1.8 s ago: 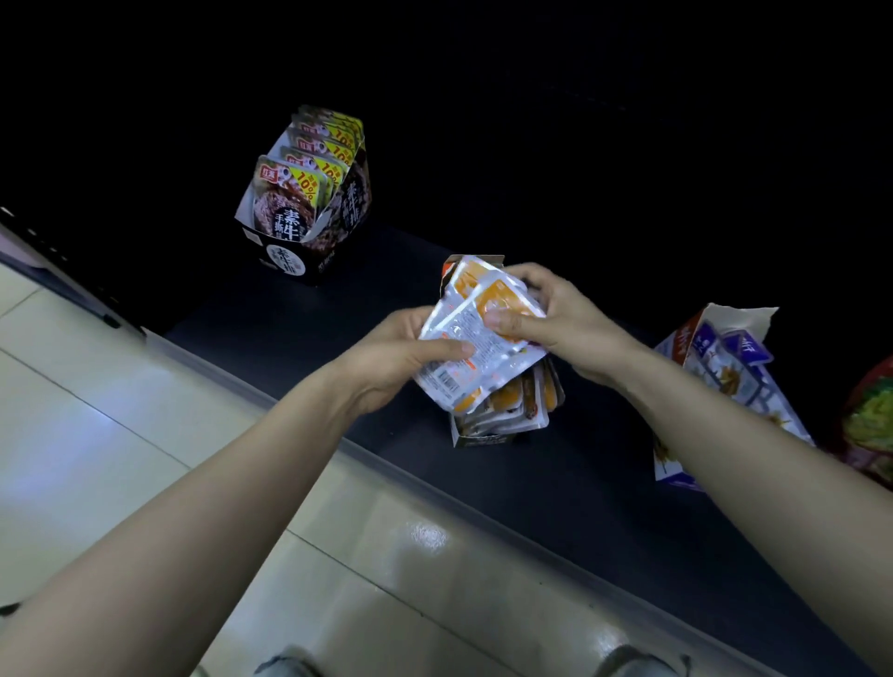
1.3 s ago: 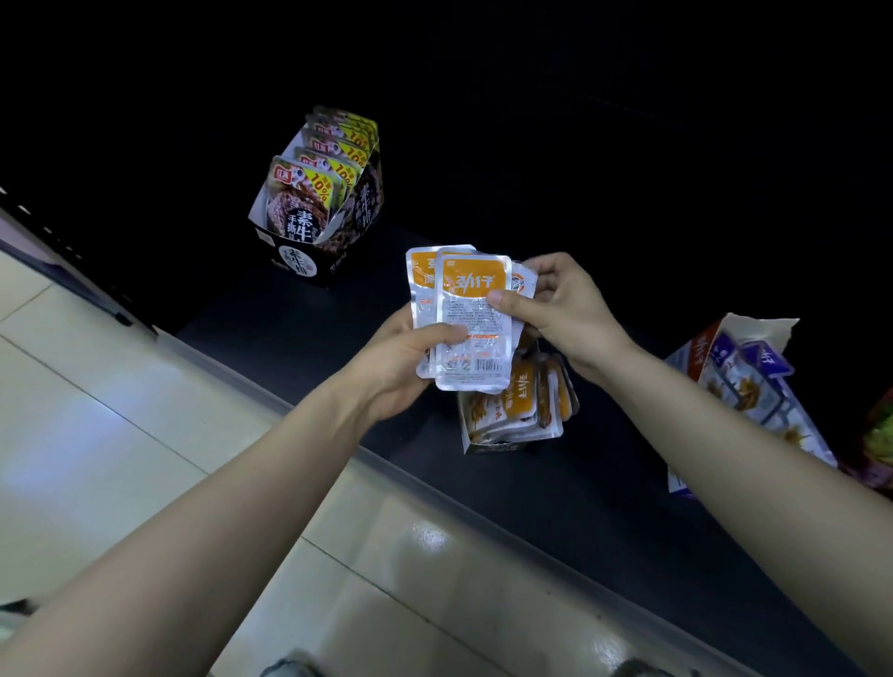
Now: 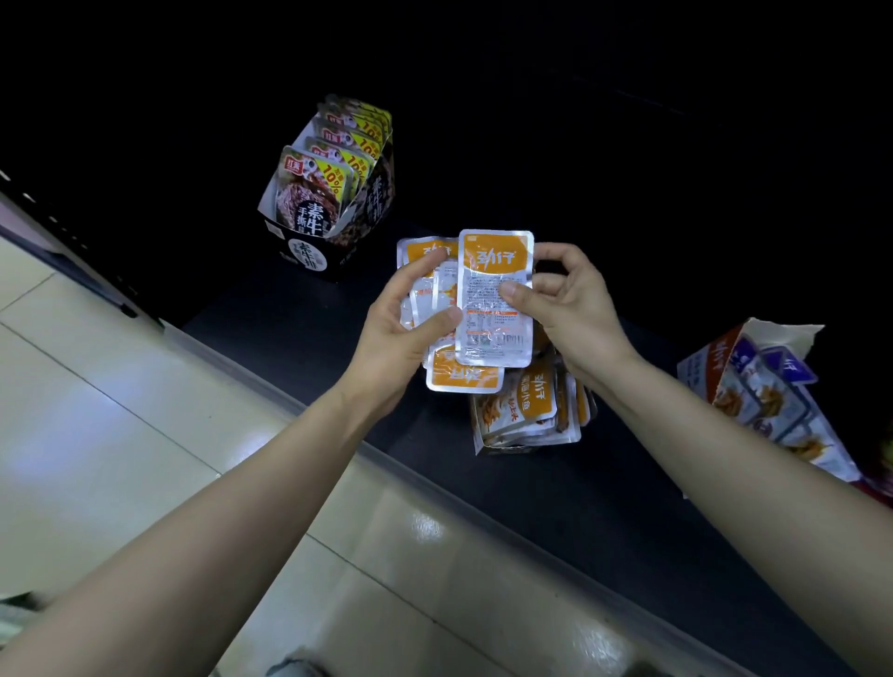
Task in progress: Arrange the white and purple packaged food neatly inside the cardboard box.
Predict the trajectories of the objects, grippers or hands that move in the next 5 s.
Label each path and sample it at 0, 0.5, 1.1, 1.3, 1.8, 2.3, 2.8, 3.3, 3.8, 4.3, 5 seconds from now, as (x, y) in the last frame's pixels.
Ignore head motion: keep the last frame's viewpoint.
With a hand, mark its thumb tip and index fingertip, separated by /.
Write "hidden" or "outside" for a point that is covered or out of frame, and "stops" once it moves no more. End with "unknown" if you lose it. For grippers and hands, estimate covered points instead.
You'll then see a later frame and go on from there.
stack of orange and white snack packets: (440, 310) (445, 305) (424, 294) (416, 295) (415, 257) (365, 270) (421, 289) (398, 290) (364, 265) (314, 285) (313, 234)
orange and white snack packet: (495, 299) (512, 228) (473, 292) (478, 298) (487, 283) (429, 286) (480, 304) (471, 290) (454, 271) (403, 285) (384, 291)
left hand: (456, 314)/(447, 260) (442, 303)/(426, 253) (450, 298)/(426, 240) (443, 298)/(419, 243) (434, 256)/(410, 211) (357, 283)/(363, 223) (418, 306)/(416, 242) (394, 295)/(399, 227) (360, 276)/(375, 217) (306, 291)/(349, 238) (316, 238)/(335, 213)
right hand: (503, 285)/(521, 255) (540, 248)/(545, 237) (475, 301)/(468, 242) (468, 312)/(486, 251) (486, 268)/(480, 271) (427, 270)/(420, 275) (481, 291)/(477, 290) (471, 273)/(464, 273) (455, 255)/(458, 254) (400, 256)/(400, 256) (382, 256)/(394, 268)

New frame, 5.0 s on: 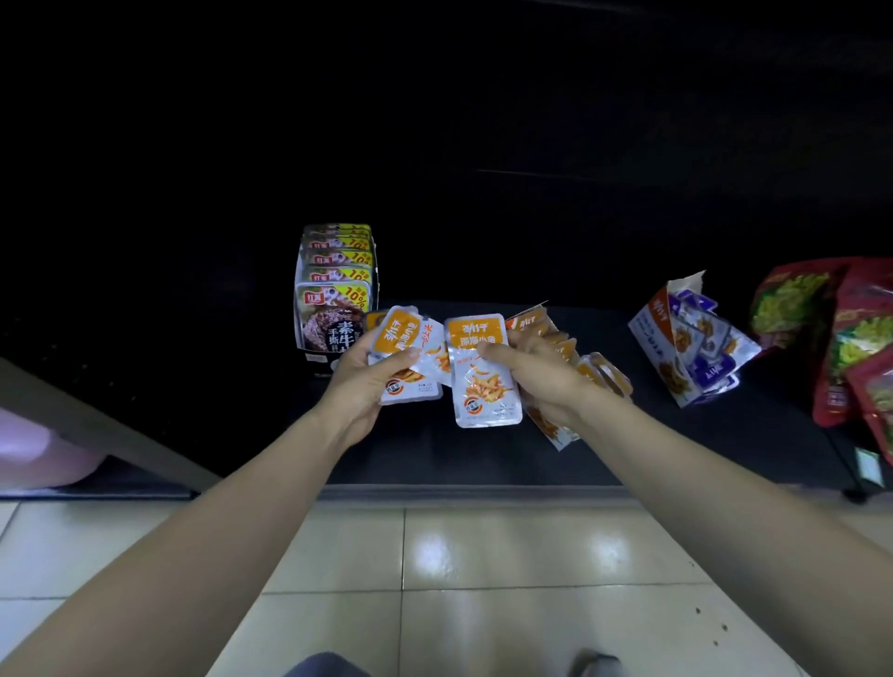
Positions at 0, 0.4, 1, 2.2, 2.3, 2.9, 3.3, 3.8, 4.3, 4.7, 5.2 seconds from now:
stack of orange and white snack packets: (410, 352) (401, 379) (392, 395) (412, 407) (410, 419) (418, 457) (420, 435) (431, 415) (444, 404) (501, 403) (617, 416)
orange cardboard snack box: (569, 370) (569, 370) (569, 370) (569, 370) (569, 370) (569, 370) (569, 370) (569, 370) (569, 370) (569, 370) (539, 369)
orange and white snack packet: (483, 370) (478, 357) (473, 375) (488, 383) (489, 400) (458, 451) (441, 434) (464, 419) (473, 408) (512, 403) (623, 418)
left hand: (420, 355)/(416, 329) (411, 384)/(413, 355) (400, 393)/(401, 364) (411, 409)/(408, 385) (411, 419)/(412, 394) (423, 452)/(431, 430) (416, 421)/(420, 409) (412, 418)/(418, 361) (414, 406)/(392, 336) (475, 396)/(482, 390) (536, 433)/(557, 411)
right hand: (477, 347)/(474, 350) (487, 338)/(491, 330) (494, 355)/(493, 342) (510, 377)/(519, 366) (507, 381)/(517, 363) (431, 422)/(447, 380) (430, 423)/(446, 383) (457, 417)/(449, 402) (468, 408)/(457, 396) (507, 402)/(501, 385) (618, 420)/(624, 407)

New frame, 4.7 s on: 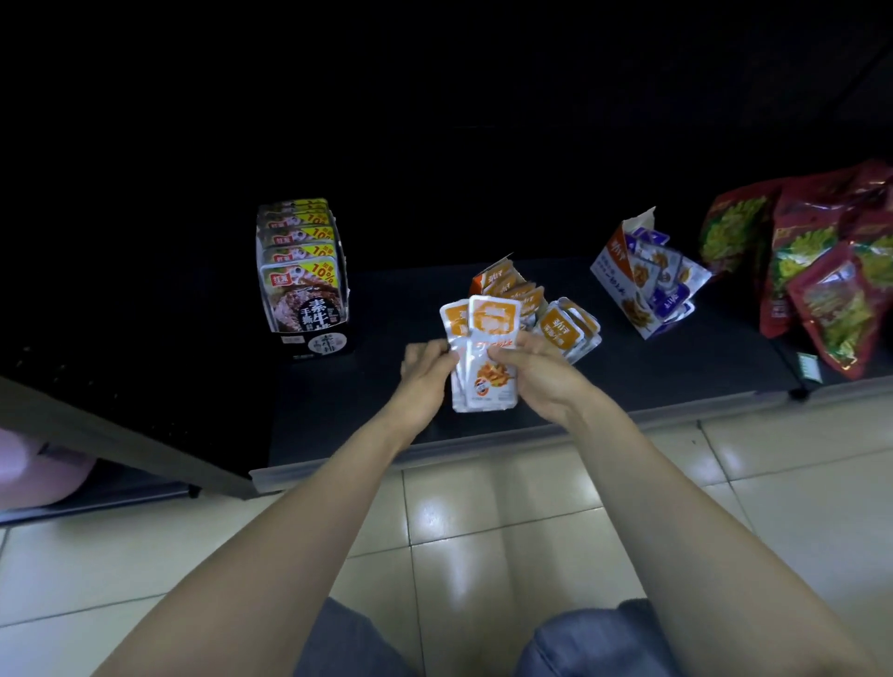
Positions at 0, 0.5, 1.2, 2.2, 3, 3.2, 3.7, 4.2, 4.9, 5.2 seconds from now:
stack of orange and white snack packets: (481, 355) (589, 353) (467, 344) (391, 325) (379, 350) (379, 350) (379, 350) hidden hidden hidden
orange cardboard snack box: (541, 313) (516, 319) (402, 348) (375, 368) (359, 385) stops
bunch of orange and white snack packets: hidden hidden hidden hidden hidden hidden (383, 406) (346, 382) stops
orange and white snack packet: (491, 353) (595, 354) (475, 344) (395, 332) hidden hidden hidden hidden hidden hidden
orange and white snack packet: hidden hidden hidden hidden hidden hidden hidden (354, 385) (401, 339) (390, 337)
left hand: (456, 351)/(462, 345) (518, 380)/(534, 357) (381, 386)/(378, 364) (365, 381)/(364, 362) (367, 372)/(350, 342) (358, 375)/(350, 373) (359, 405)/(353, 401) (324, 369)/(333, 358) (345, 386)/(338, 382) (342, 382)/(336, 374)
right hand: (487, 353)/(479, 338) (591, 355)/(595, 344) (470, 344)/(463, 327) (394, 343)/(401, 306) (413, 355)/(418, 331) (410, 374)/(418, 380) (410, 380)/(416, 376) (357, 392)/(362, 369) (416, 346)/(418, 347) (404, 352)/(409, 343)

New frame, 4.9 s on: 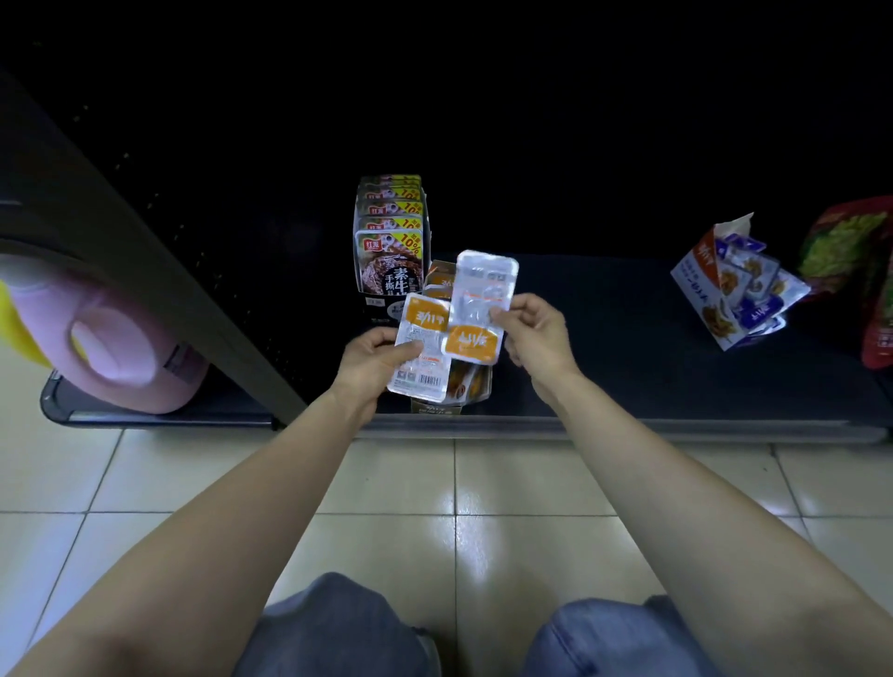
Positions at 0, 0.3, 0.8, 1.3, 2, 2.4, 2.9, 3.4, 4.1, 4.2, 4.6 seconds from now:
bunch of orange and white snack packets: (423, 348) (423, 346) (429, 334) (421, 325) (386, 360) (389, 373) (397, 375) (419, 374) (438, 374) (450, 374) (448, 368)
orange and white snack packet: (480, 307) (473, 302) (494, 299) (457, 350) (386, 366) (388, 380) (394, 382) (415, 380) hidden hidden hidden
orange and white snack packet: hidden hidden hidden hidden (452, 375) (451, 371) (472, 342) (466, 375) stops
left hand: (422, 345)/(416, 341) (420, 342)/(414, 335) (426, 331)/(426, 319) (421, 319)/(415, 316) (385, 338)/(382, 332) (395, 350)/(391, 345) (403, 352)/(399, 349) (432, 348)/(426, 345) (435, 334)/(448, 337) (436, 326)/(468, 340) (449, 356)/(460, 353)
right hand: (493, 316)/(496, 317) (484, 319)/(490, 310) (499, 313)/(491, 307) (474, 353)/(475, 335) (456, 382)/(475, 354) (458, 384)/(479, 357) (509, 327)/(499, 326) (483, 335)/(481, 342) (467, 346)/(470, 341) (462, 346)/(466, 341) (466, 342)/(454, 345)

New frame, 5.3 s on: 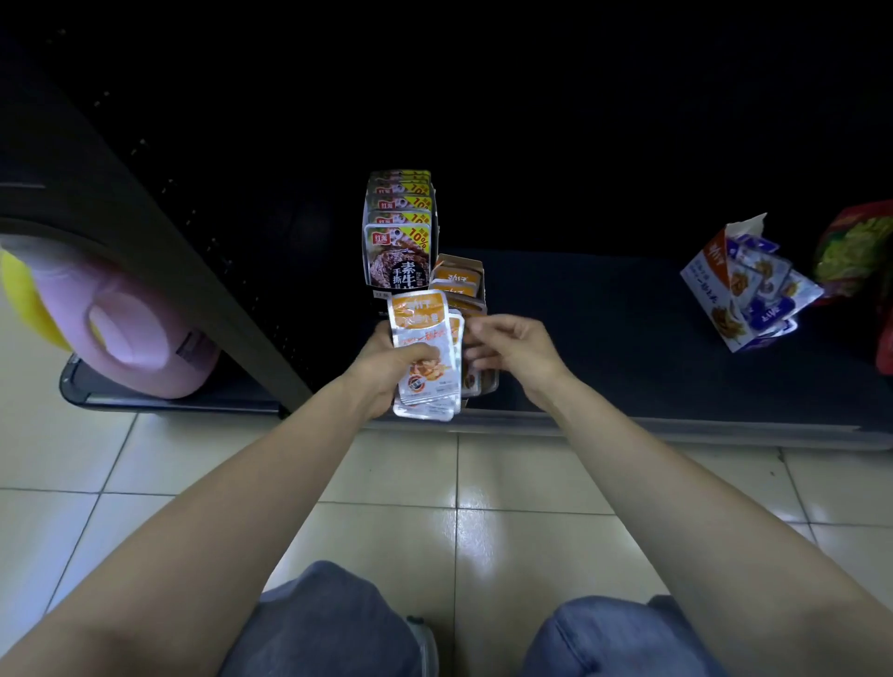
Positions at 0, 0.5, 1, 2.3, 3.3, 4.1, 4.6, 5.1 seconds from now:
bunch of orange and white snack packets: (426, 356) (396, 369) (398, 371) (393, 369) (410, 372) (408, 380) stops
orange and white snack packet: hidden (458, 372) (472, 332) (395, 367) hidden hidden hidden hidden
orange and white snack packet: hidden hidden (466, 377) (478, 327) (416, 366) (411, 376) stops
orange and white snack packet: hidden hidden hidden hidden (464, 373) (471, 367) (476, 370) (481, 365)
left hand: (436, 357)/(428, 336) (407, 362)/(390, 350) (408, 367)/(405, 360) (407, 349)/(394, 341) (423, 351)/(414, 346) (426, 362)/(414, 358) stops
right hand: (473, 331)/(468, 329) (465, 365)/(480, 344) (508, 322)/(516, 314) (518, 319)/(518, 322) (480, 351)/(505, 344) (500, 361)/(497, 354) (499, 360)/(507, 345) (499, 351)/(505, 352)

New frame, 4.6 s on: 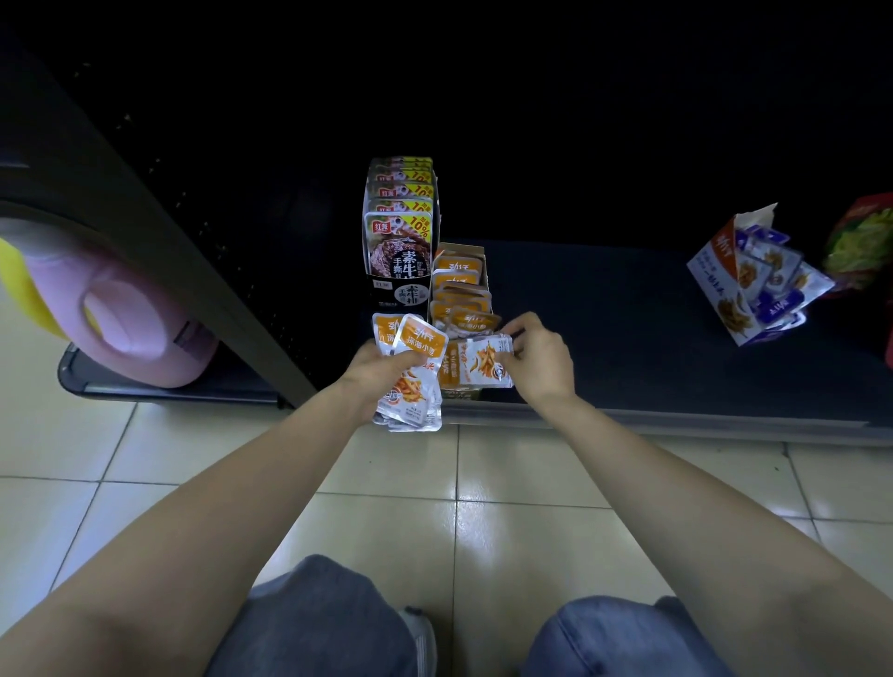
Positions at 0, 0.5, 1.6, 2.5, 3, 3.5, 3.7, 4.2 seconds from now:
bunch of orange and white snack packets: (410, 373) (412, 371) (438, 357) (441, 352) (413, 358) (414, 359) (419, 358) (434, 354)
orange and white snack packet: (477, 362) (482, 357) (448, 351) (445, 350) (416, 355) (417, 355) (422, 354) hidden
orange and white snack packet: hidden hidden hidden hidden (475, 364) (479, 333) (495, 314) (448, 346)
left hand: (428, 353)/(416, 350) (427, 350)/(414, 347) (452, 343)/(446, 331) (437, 334)/(437, 297) (407, 337)/(404, 301) (407, 338)/(404, 304) (412, 336)/(405, 302) (435, 332)/(417, 299)
right hand: (500, 352)/(509, 337) (500, 343)/(506, 343) (452, 364)/(461, 337) (446, 360)/(453, 338) (480, 373)/(489, 338) (508, 335)/(510, 334) (524, 325)/(535, 322) (463, 369)/(461, 322)

